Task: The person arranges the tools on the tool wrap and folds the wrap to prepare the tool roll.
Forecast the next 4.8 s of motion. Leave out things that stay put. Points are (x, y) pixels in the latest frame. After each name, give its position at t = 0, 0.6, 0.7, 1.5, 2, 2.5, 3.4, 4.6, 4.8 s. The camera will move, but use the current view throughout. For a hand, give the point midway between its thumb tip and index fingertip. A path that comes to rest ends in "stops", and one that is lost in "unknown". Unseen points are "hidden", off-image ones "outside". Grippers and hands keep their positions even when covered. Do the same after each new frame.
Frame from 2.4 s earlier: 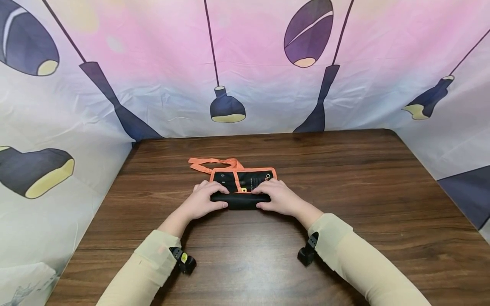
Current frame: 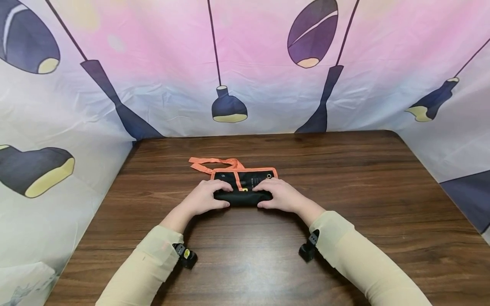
left hand: (224, 198) (224, 197) (224, 196) (225, 195) (225, 192) (226, 190) (228, 185) (227, 180) (226, 181)
right hand: (249, 199) (249, 197) (249, 196) (249, 192) (250, 191) (250, 189) (249, 184) stops

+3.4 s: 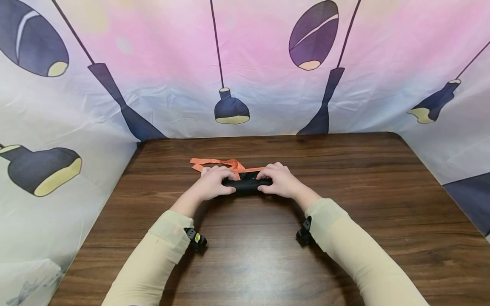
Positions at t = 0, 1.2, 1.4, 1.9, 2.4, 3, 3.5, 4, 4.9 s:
left hand: (230, 185) (229, 181) (229, 181) (230, 180) (229, 179) (230, 176) (230, 175) (229, 176) (230, 184)

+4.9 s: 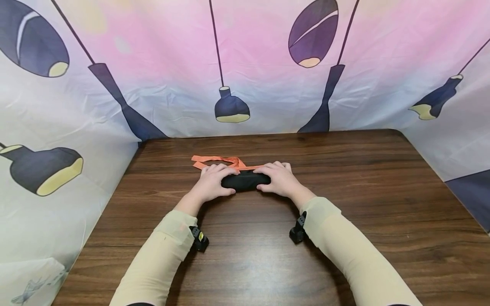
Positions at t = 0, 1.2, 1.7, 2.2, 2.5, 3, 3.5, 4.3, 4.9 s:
left hand: (231, 183) (231, 180) (231, 178) (230, 175) (230, 174) stops

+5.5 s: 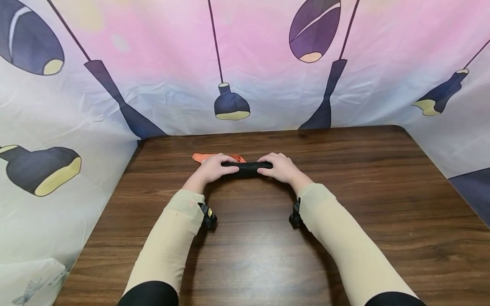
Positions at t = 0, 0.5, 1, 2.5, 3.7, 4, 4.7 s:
left hand: (231, 166) (231, 162) (233, 165) (231, 163) (231, 163) (231, 162) (221, 164)
right hand: (252, 166) (252, 165) (251, 162) (257, 160) (259, 163) (259, 162) (265, 164)

